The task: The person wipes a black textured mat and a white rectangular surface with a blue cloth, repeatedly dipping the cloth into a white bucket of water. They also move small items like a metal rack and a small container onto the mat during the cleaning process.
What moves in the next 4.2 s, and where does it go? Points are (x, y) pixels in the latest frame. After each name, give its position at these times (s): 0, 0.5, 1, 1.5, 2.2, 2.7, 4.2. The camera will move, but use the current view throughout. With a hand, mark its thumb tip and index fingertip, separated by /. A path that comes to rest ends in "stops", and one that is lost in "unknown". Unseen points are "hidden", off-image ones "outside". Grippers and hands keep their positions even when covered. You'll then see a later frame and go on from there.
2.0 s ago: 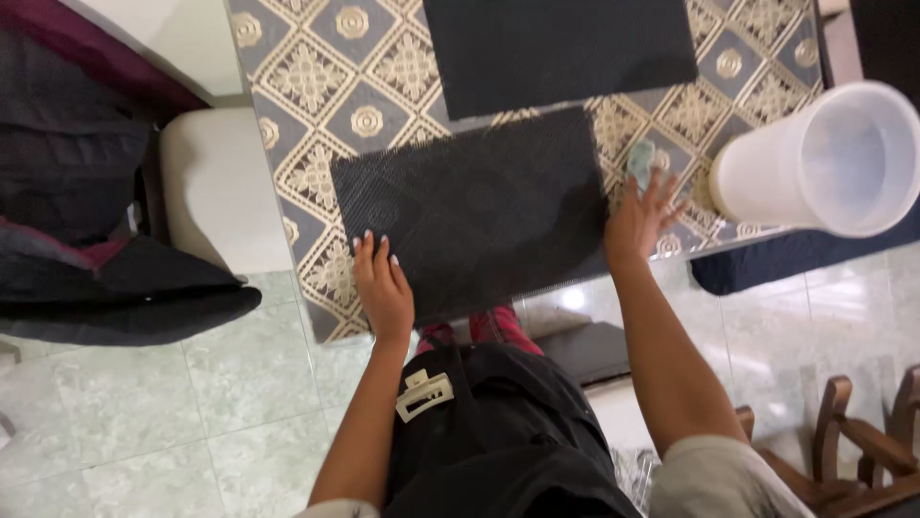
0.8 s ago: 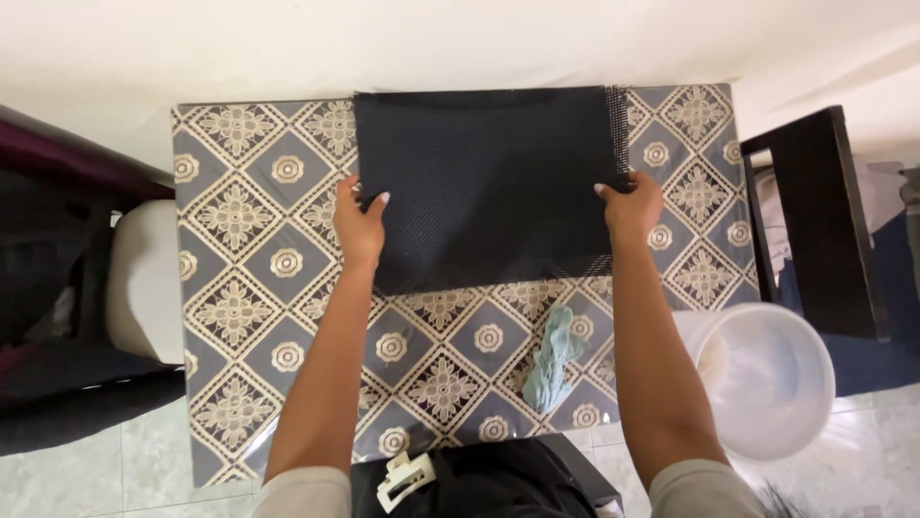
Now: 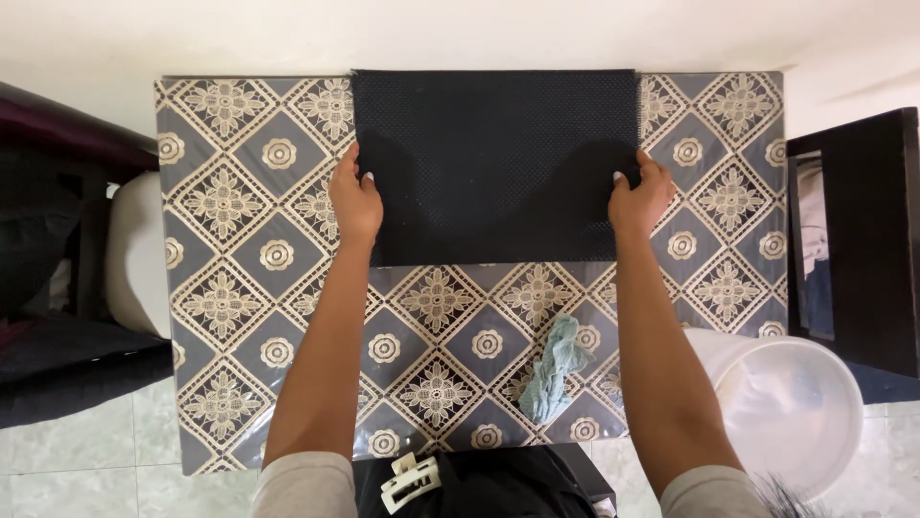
light blue cloth: (553, 367) (552, 356) (427, 195) (422, 185) (414, 220) (483, 185) (438, 190)
left hand: (366, 180)/(354, 147) (403, 244)/(395, 174) (388, 261)/(388, 165) (388, 258)/(384, 162) (375, 245)/(384, 164) (388, 262)/(401, 164) (391, 255)/(384, 161)
right hand: (615, 178)/(639, 153) (523, 371)/(549, 321) (424, 192)/(432, 171) (423, 191)/(413, 186) (419, 229)/(412, 231) (486, 189)/(481, 180) (452, 217)/(439, 191)

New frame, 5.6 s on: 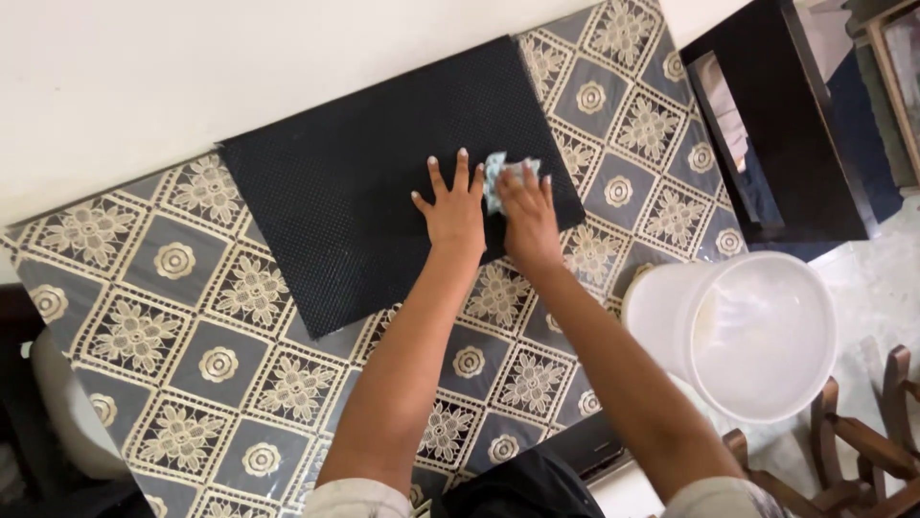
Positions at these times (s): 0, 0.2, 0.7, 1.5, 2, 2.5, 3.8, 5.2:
light blue cloth: (506, 178) (531, 153) (402, 100) (470, 103) (386, 229) (563, 191) outside outside
left hand: (469, 249)/(478, 170) (468, 237)/(475, 172) (461, 211)/(469, 183) (455, 211)/(439, 170) (360, 220)/(379, 182) (375, 239)/(379, 180) (529, 460)/(563, 437) outside
right hand: (513, 210)/(493, 179) (527, 190)/(529, 149) (388, 122)/(390, 92) (490, 130)/(470, 91) (395, 275)/(372, 234) (551, 234)/(563, 192) outside/(612, 514) outside

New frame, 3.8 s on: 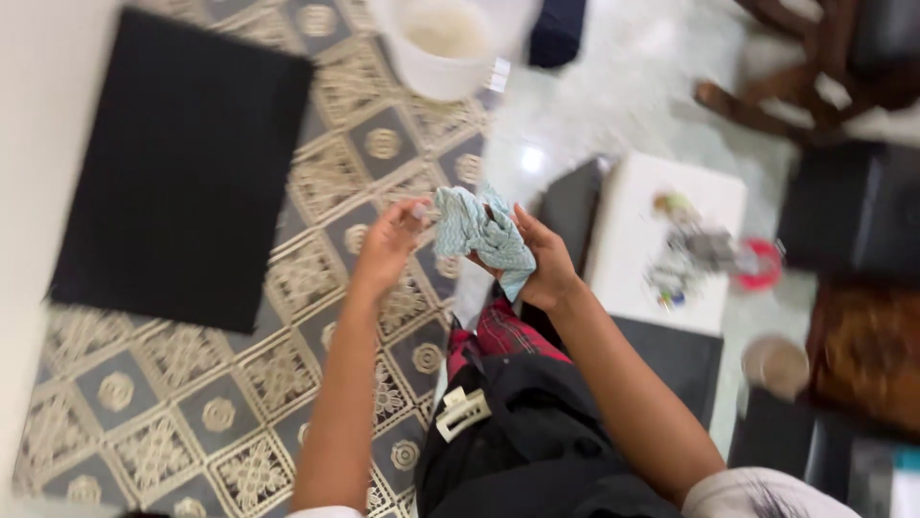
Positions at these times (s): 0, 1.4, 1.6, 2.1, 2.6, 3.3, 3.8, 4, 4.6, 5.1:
black textured mat: (661, 371) (657, 378) (665, 378) (663, 379) (660, 352) (390, 254) (391, 265) stops
light blue cloth: (484, 235) (672, 310) (662, 315) (690, 323) (649, 280) (300, 478) (402, 277) (414, 202) outside (434, 54)
left hand: (423, 245)/(419, 205) (652, 296)/(651, 297) (653, 317)/(649, 317) (675, 315)/(666, 319) (629, 255)/(616, 250) (224, 492)/(225, 483) (352, 302)/(356, 299) (374, 254)/(359, 250) (412, 127)/(408, 109) (454, 58)/(430, 67)
right hand: (518, 204)/(482, 208) (635, 411)/(639, 454) (636, 407)/(647, 451) (655, 420)/(647, 430) (698, 402)/(695, 380) (432, 328)/(433, 317) (428, 303)/(409, 261) (430, 204)/(429, 185) outside (484, 52)/(461, 63)

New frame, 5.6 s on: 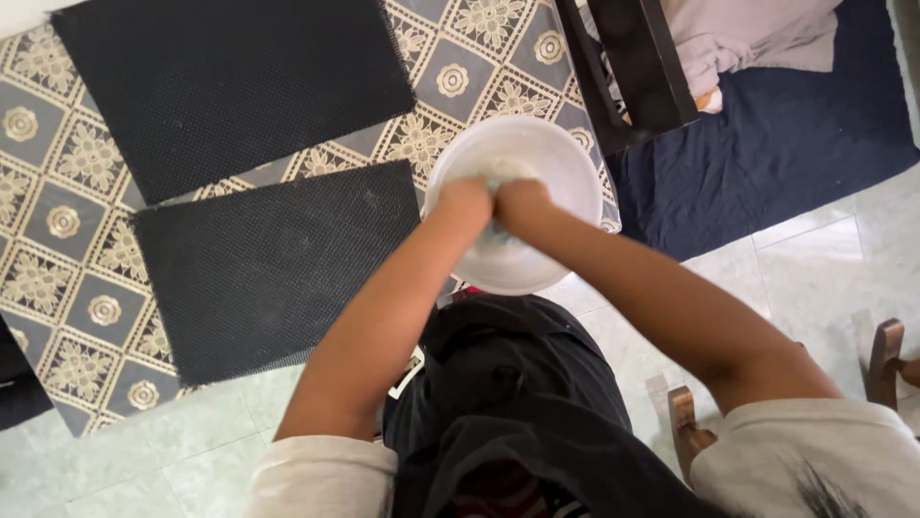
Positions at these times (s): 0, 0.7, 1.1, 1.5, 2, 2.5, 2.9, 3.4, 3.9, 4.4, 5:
light blue cloth: (494, 209) (509, 193) (532, 180) (496, 199) (497, 208) (506, 220) (495, 212) (493, 207) (490, 202) (519, 196) (336, 243)
left hand: (496, 194)/(480, 186) (524, 237)/(521, 178) (524, 202)/(522, 169) (499, 175)/(475, 185) (497, 213)/(455, 183) (465, 213)/(487, 187) (467, 207)/(495, 190) (467, 216)/(492, 201) (461, 210)/(474, 217) (482, 243)/(465, 207) (361, 269)/(317, 222)
right hand: (502, 225)/(493, 207) (514, 196)/(506, 182) (553, 201)/(578, 196) (543, 210)/(533, 176) (491, 196)/(477, 195) (500, 238)/(466, 222) (495, 213)/(477, 219) (490, 219)/(493, 220) (477, 216)/(480, 206) (508, 190)/(496, 176) (330, 250)/(331, 222)

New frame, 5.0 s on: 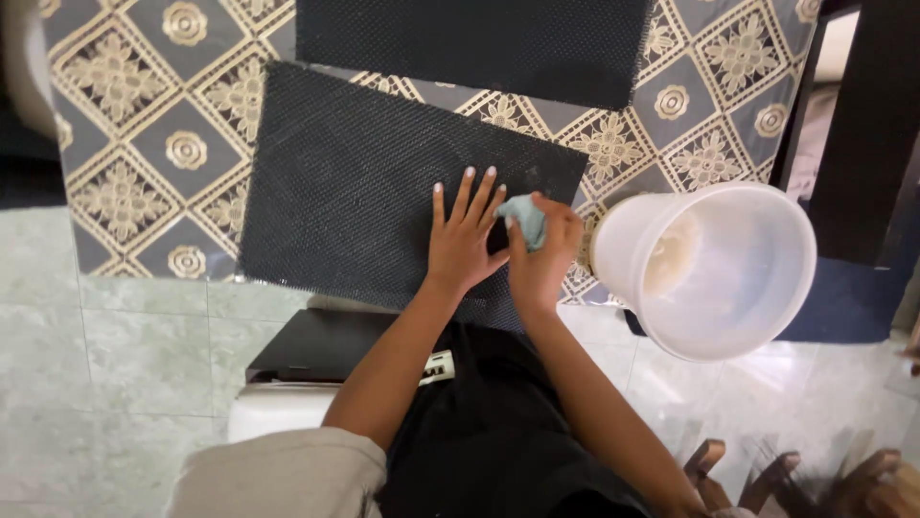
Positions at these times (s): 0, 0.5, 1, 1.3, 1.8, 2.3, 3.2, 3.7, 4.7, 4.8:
light blue cloth: (523, 219) (521, 182) (523, 188) (516, 186) (499, 177) (500, 178) (388, 144) (542, 163) (516, 225) (451, 206)
left hand: (506, 247)/(505, 184) (513, 244)/(500, 169) (519, 242)/(500, 169) (519, 241)/(497, 168) (498, 221)/(479, 161) (505, 184)/(515, 151) (312, 129)/(329, 96) (310, 109)/(322, 84) stops
right hand: (508, 220)/(534, 197) (530, 200)/(536, 174) (534, 200)/(537, 177) (527, 200)/(519, 184) (522, 190)/(520, 169) (480, 208)/(528, 168) (352, 159)/(392, 122) (540, 189)/(562, 160) (504, 246)/(529, 220) (449, 235)/(471, 208)

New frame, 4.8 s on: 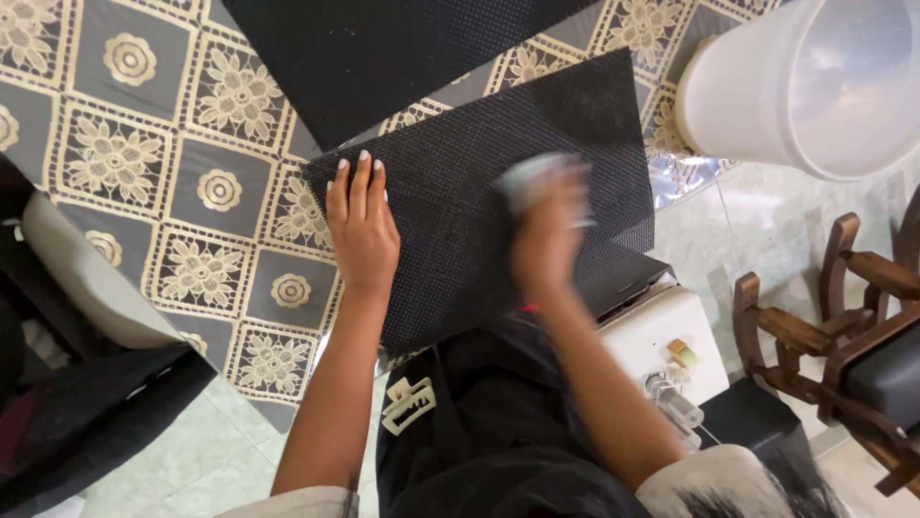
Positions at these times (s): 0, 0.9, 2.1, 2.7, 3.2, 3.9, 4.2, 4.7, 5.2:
light blue cloth: (539, 184) (450, 160) (418, 313) (476, 263) (470, 296) (630, 134) (431, 189) (619, 37) (566, 62)
left hand: (385, 190)/(380, 164) (373, 196)/(373, 166) (363, 220)/(334, 174) (400, 200)/(371, 176) (414, 192)/(381, 170) (423, 191)/(382, 169) (384, 191)/(381, 164) (390, 184)/(383, 164) (624, 89)/(630, 31)
right hand: (555, 210)/(559, 174) (465, 185)/(454, 142) (434, 324)/(399, 325) (480, 283)/(465, 264) (465, 316)/(450, 307) (640, 152)/(646, 119) (418, 218)/(394, 207) (631, 63)/(637, 13) (631, 88)/(650, 46)

